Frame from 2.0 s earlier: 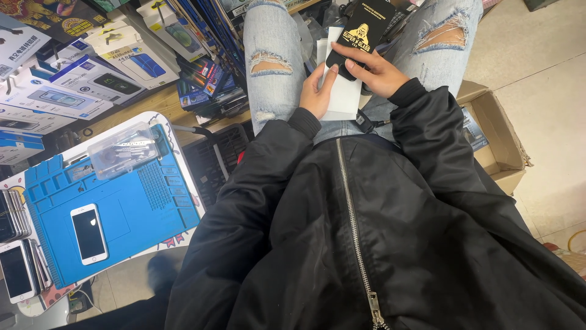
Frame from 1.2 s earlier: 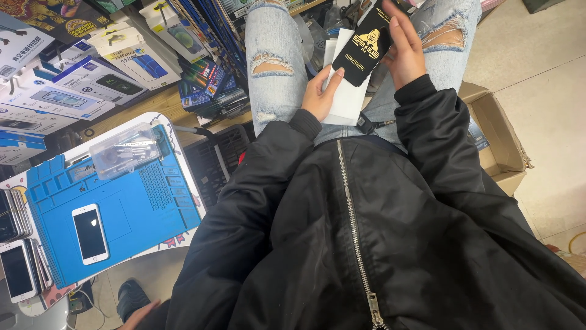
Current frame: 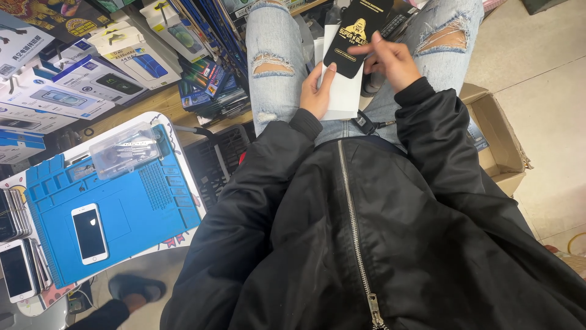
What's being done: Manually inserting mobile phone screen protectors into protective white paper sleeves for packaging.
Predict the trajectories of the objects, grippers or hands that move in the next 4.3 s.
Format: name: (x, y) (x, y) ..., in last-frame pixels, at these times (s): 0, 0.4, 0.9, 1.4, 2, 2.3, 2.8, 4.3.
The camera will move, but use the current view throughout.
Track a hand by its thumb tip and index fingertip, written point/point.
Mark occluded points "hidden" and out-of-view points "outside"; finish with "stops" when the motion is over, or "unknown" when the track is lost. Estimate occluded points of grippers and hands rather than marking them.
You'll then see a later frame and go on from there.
right hand: (374, 34)/(352, 53) (389, 21)/outside (369, 42)/(353, 29) (356, 55)/(339, 63) (387, 27)/outside (357, 58)/(348, 32) (355, 63)/(339, 66) (365, 47)/(361, 22)

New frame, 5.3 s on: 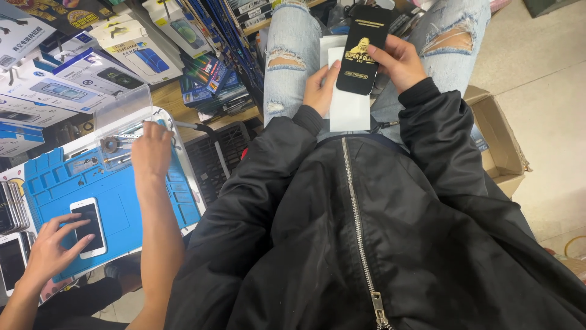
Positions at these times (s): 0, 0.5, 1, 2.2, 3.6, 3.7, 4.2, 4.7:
black screen protector with gold logo: (363, 50) (409, 16) (377, 34) (362, 49) hidden hidden hidden hidden
white paper sleeve: (349, 97) (353, 95) (353, 94) (351, 94) (496, 97) (504, 97) (454, 170) hidden
stack of white paper sleeves: (333, 64) (342, 55) (337, 56) (334, 58) (346, 80) stops
left hand: (338, 63)/(349, 65) (353, 72)/(358, 73) (350, 69)/(357, 69) (347, 68)/(355, 68) (346, 68)/(357, 76) (347, 69)/(357, 76) (349, 69)/(358, 77) (335, 79)/(351, 69)
right hand: (369, 49)/(364, 39) (414, 15)/(418, 3) (384, 33)/(382, 20) (368, 46)/(367, 30) unknown

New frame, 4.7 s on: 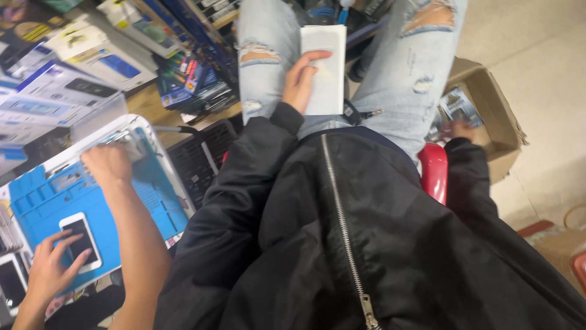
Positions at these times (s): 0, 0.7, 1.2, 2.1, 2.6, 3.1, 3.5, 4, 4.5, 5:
white paper sleeve: hidden (328, 71) (338, 61) (341, 62) (342, 62) (344, 63) (346, 63) (346, 64) (346, 65) (343, 68)
left hand: (314, 71)/(330, 58) (324, 66)/(320, 45) (330, 66)/(326, 52) (338, 72)/(336, 63) (340, 73)/(339, 64) (341, 75)/(338, 64) (342, 76)/(340, 65) (343, 77)/(341, 65) (341, 77)/(341, 65) (339, 72)/(342, 63)
right hand: (446, 127)/(449, 124) (336, 31)/(340, 20) (358, 17)/(361, 16) (354, 18)/(352, 17) (356, 18)/(354, 26) (356, 19)/(357, 31) (362, 15)/(363, 25) (359, 17)/(367, 38) (371, 6)/(372, 20) (365, 10)/(366, 26)

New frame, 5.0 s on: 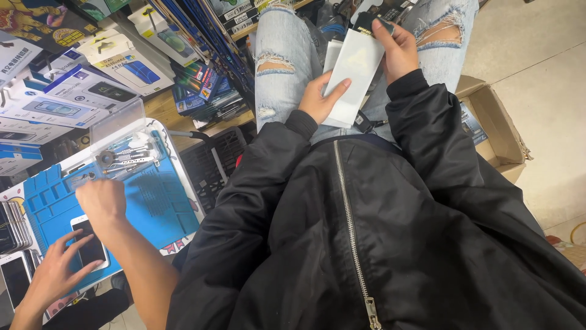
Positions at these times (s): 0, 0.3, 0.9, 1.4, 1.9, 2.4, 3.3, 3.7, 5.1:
stack of white paper sleeves: (332, 77) (330, 75) (324, 75) (332, 81) (327, 79) (319, 81) (327, 81) stops
white paper sleeve: (353, 77) (350, 75) (342, 75) (345, 81) (340, 83) (329, 80) (338, 83) stops
black screen protector with gold logo: (370, 26) (372, 22) (415, 10) (374, 41) (360, 42) (338, 33) (356, 39) (349, 35) (355, 41)
left hand: (349, 81)/(351, 73) (346, 79)/(348, 69) (336, 74)/(337, 67) (346, 79)/(349, 72) (339, 76)/(342, 69) (327, 68)/(329, 69) (338, 75)/(340, 68) (333, 71)/(335, 66) (337, 75)/(340, 68)
right hand: (375, 23)/(376, 38) (375, 23)/(375, 35) (448, 0)/outside (388, 17)/(381, 26) (361, 34)/outside (341, 72)/(327, 56) (362, 39)/(357, 12) (347, 61)/(331, 56) (370, 29)/(351, 26)

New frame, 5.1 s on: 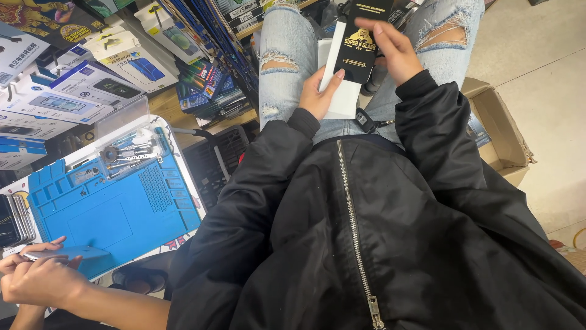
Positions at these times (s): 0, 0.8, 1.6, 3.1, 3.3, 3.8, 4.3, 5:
black screen protector with gold logo: (361, 40) (341, 32) (366, 44) (365, 43) (365, 44) (352, 37) (364, 44) (353, 38)
left hand: (342, 73)/(345, 67) (330, 66)/(333, 66) (344, 75)/(348, 68) (344, 75)/(347, 68) (344, 75)/(347, 67) (337, 70)/(340, 62) (343, 75)/(347, 66) (339, 72)/(342, 66)
right hand: (376, 27)/(357, 25) (352, 58)/(335, 56) (394, 19)/outside (394, 19)/(389, 1) (382, 25)/(377, 4) (350, 61)/(332, 63) (381, 24)/(355, 35) (369, 36)/(356, 19)

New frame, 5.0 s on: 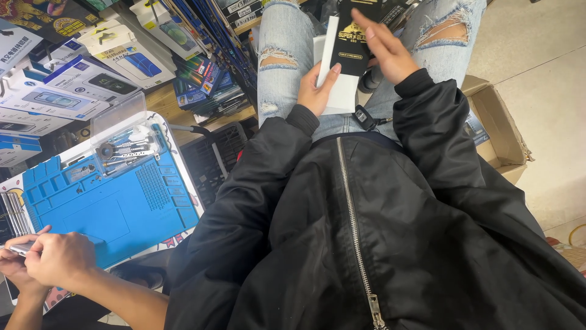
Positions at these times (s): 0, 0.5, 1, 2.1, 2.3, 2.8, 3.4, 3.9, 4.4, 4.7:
black screen protector with gold logo: (353, 33) (349, 30) (364, 40) (347, 28) (351, 30) (368, 42) (365, 39) (370, 45) (352, 33) (355, 34)
left hand: (338, 67)/(342, 61) (335, 64)/(337, 58) (343, 71)/(346, 62) (333, 63)/(334, 56) (336, 65)/(338, 60) (346, 73)/(351, 67) (345, 72)/(349, 64) (348, 74)/(353, 68) (337, 66)/(340, 61) (339, 67)/(342, 63)
right hand: (370, 30)/(356, 13) (362, 38)/(341, 53) (397, 11)/outside (364, 35)/(349, 61) (381, 21)/(359, 39) (383, 20)/outside (366, 34)/(346, 40) (384, 21)/outside (353, 53)/(336, 48) (364, 37)/(344, 44)

